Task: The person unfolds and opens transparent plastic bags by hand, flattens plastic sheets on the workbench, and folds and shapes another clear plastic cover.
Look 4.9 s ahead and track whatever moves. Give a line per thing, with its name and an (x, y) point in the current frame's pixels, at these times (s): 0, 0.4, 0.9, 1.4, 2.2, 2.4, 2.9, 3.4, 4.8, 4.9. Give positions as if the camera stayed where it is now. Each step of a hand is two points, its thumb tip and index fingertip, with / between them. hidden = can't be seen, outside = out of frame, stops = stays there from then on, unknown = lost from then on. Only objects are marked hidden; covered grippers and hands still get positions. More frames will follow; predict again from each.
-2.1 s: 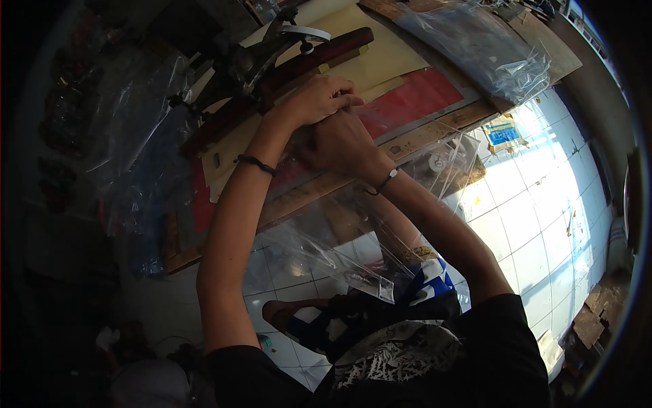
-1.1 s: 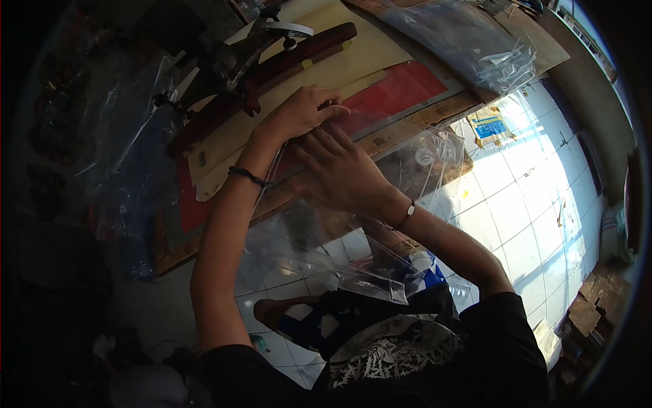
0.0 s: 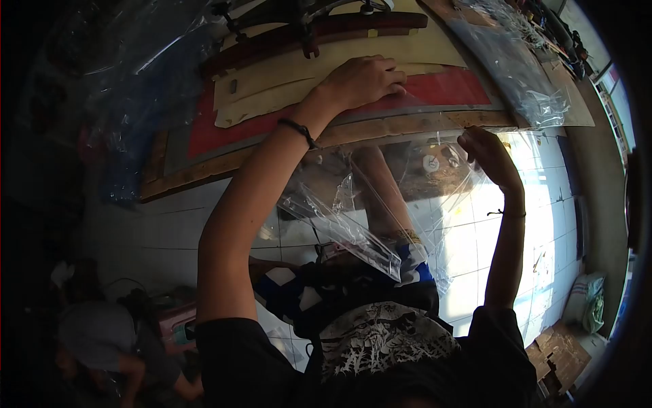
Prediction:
clear plastic bag: (377, 189) (383, 182) (351, 181) (325, 159) (304, 209) (306, 205) (344, 184) (345, 177) (562, 118) (563, 57)
left hand: (402, 90)/(399, 81) (390, 93)/(398, 86) (371, 123)/(361, 103) (273, 195)/(266, 181) (218, 199)/(236, 182) (221, 184)/(230, 164) (302, 215)/(298, 207) (285, 213)/(299, 220) (527, 86)/(511, 61) unknown
right hand: (459, 139)/(467, 148) (446, 140)/(444, 147) (433, 149)/(429, 134) (419, 148)/(414, 134) (373, 112)/(371, 116) (375, 142)/(372, 116) (416, 150)/(418, 118) (424, 175)/(419, 182) unknown

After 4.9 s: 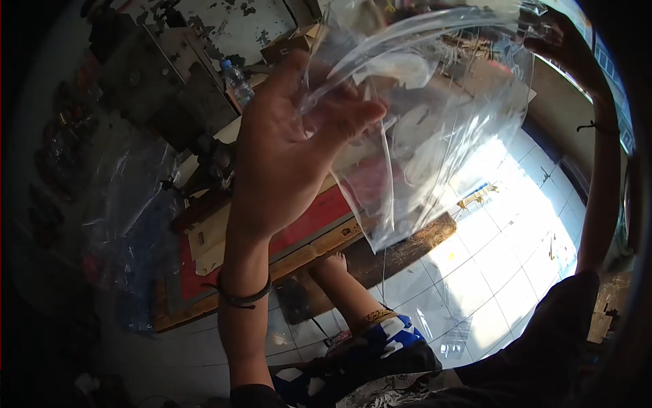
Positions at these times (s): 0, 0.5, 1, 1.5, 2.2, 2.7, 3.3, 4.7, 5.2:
clear plastic bag: (423, 107) (439, 75) (421, 107) (415, 119) (426, 116) (428, 116) (427, 114) (431, 119) (427, 120)
left hand: (371, 110)/(352, 92) (419, 123)/(435, 109) (442, 171)/(440, 131) (438, 155)/(435, 136) (404, 123)/(379, 107) (401, 128)/(372, 109) (400, 128)/(376, 108) (405, 125)/(374, 109) (425, 139)/(430, 127)
right hand: (534, 38)/(527, 7) (489, 82)/(488, 68) (496, 86)/(477, 76) (415, 89)/(421, 73) (430, 65)/(438, 64) (431, 59)/(437, 60) (425, 69)/(433, 72) (445, 88)/(447, 81) (415, 90)/(413, 79)

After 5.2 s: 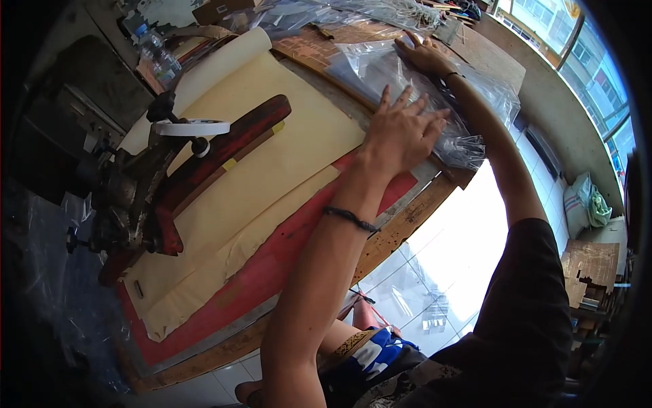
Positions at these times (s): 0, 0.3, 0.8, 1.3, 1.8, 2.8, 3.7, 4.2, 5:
clear plastic bag: (423, 92) (437, 94) (437, 94) (428, 88) (428, 97) (429, 101) (424, 98) (429, 97) (431, 92)
left hand: (443, 128)/(444, 108) (467, 169)/(470, 139) (479, 168)/(483, 143) (470, 164)/(478, 150) (428, 108)/(416, 92) (399, 80)/(353, 53) (395, 79)/(352, 55) (368, 72)/(352, 54) (478, 145)/(471, 115)
right hand: (398, 51)/(395, 38) (397, 42)/(408, 31) (397, 43)/(408, 31) (425, 50)/(422, 40) (435, 59)/(420, 49) (420, 55)/(415, 37) (420, 50)/(419, 33) (430, 39)/(428, 30) (429, 44)/(429, 43)

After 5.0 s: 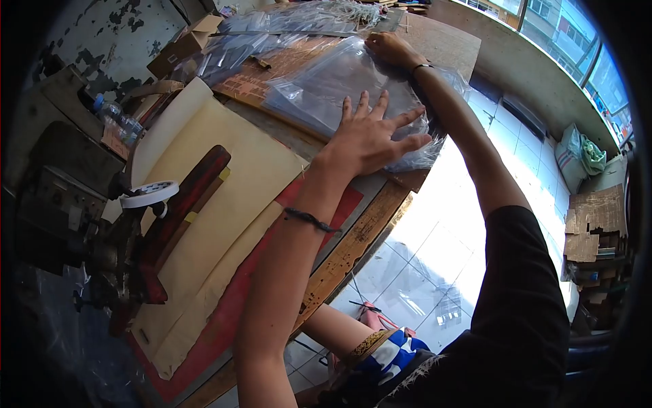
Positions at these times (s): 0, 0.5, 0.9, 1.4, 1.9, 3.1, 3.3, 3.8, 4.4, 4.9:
clear plastic bag: (367, 97) (363, 94) (376, 92) (373, 85) (321, 134) stops
left hand: (424, 140)/(414, 108) (443, 183)/(435, 125) (432, 176)/(433, 132) (420, 281)/(424, 251) (333, 389)/(327, 384) (335, 371)/(332, 372) (344, 384)/(335, 381) outside (135, 380)/(131, 371) (100, 352)/(79, 332)
right hand: (367, 44)/(368, 43) (372, 39)/(380, 44) (382, 54)/(389, 46) (373, 73)/(373, 68) (188, 386)/(174, 390) outside outside outside stops

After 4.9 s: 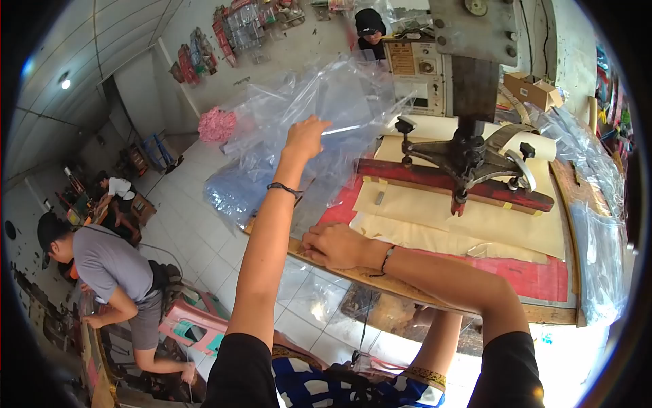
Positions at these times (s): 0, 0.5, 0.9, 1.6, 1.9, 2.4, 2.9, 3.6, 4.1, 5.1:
clear plastic bag: (326, 107) (344, 105) (352, 106) (351, 52) (344, 51) (331, 75) (321, 79) (334, 166) (395, 259) (398, 278)
left hand: (320, 152)/(327, 124) (304, 129)/(304, 126) (316, 122)/(305, 132) (272, 63)/(272, 79) (256, 57)/(261, 77) (254, 90)/(269, 106) (261, 88)/(275, 104) (258, 237)/(274, 247) (323, 337)/(307, 312) (372, 374)/(375, 352)
right hand: (312, 254)/(313, 248) (312, 253)/(313, 246) (310, 251)/(313, 244) (316, 236)/(317, 231) (335, 108)/(371, 68) (365, 73)/(415, 41) (378, 70)/(411, 58) (395, 167)/(411, 122) (484, 303)/(497, 265) (447, 351)/(461, 326)

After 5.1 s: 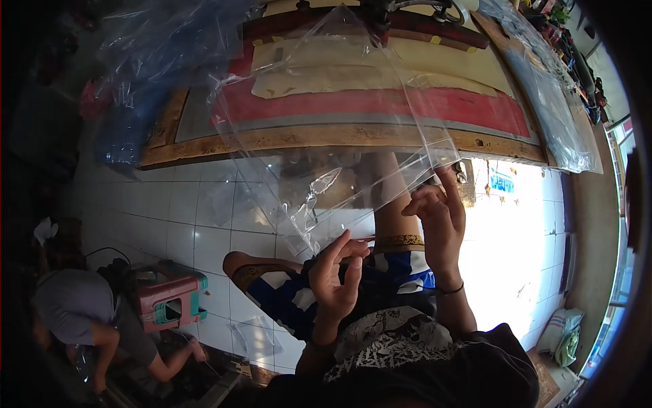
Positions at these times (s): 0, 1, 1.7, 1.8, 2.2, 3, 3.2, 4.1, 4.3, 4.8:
clear plastic bag: (331, 138) (307, 125) (316, 159) (328, 155) (343, 152) (345, 205) (359, 210) (335, 223) (304, 233) (316, 250)
left hand: (359, 259)/(348, 230) (329, 228)/(340, 196) (307, 276)/(246, 193) (342, 244)/(262, 179) (320, 198)/(256, 162) (297, 193)/(273, 137) (294, 186)/(262, 133) (284, 204)/(238, 161) (187, 258)/(160, 206) (232, 260)/(213, 191)
right hand: (434, 199)/(434, 168) (408, 160)/(411, 129) (384, 220)/(401, 162) (364, 199)/(375, 146) (362, 177)/(395, 114) (408, 175)/(437, 115) (399, 182)/(428, 117) (410, 173)/(430, 124) (413, 170)/(422, 127) (394, 200)/(391, 132)

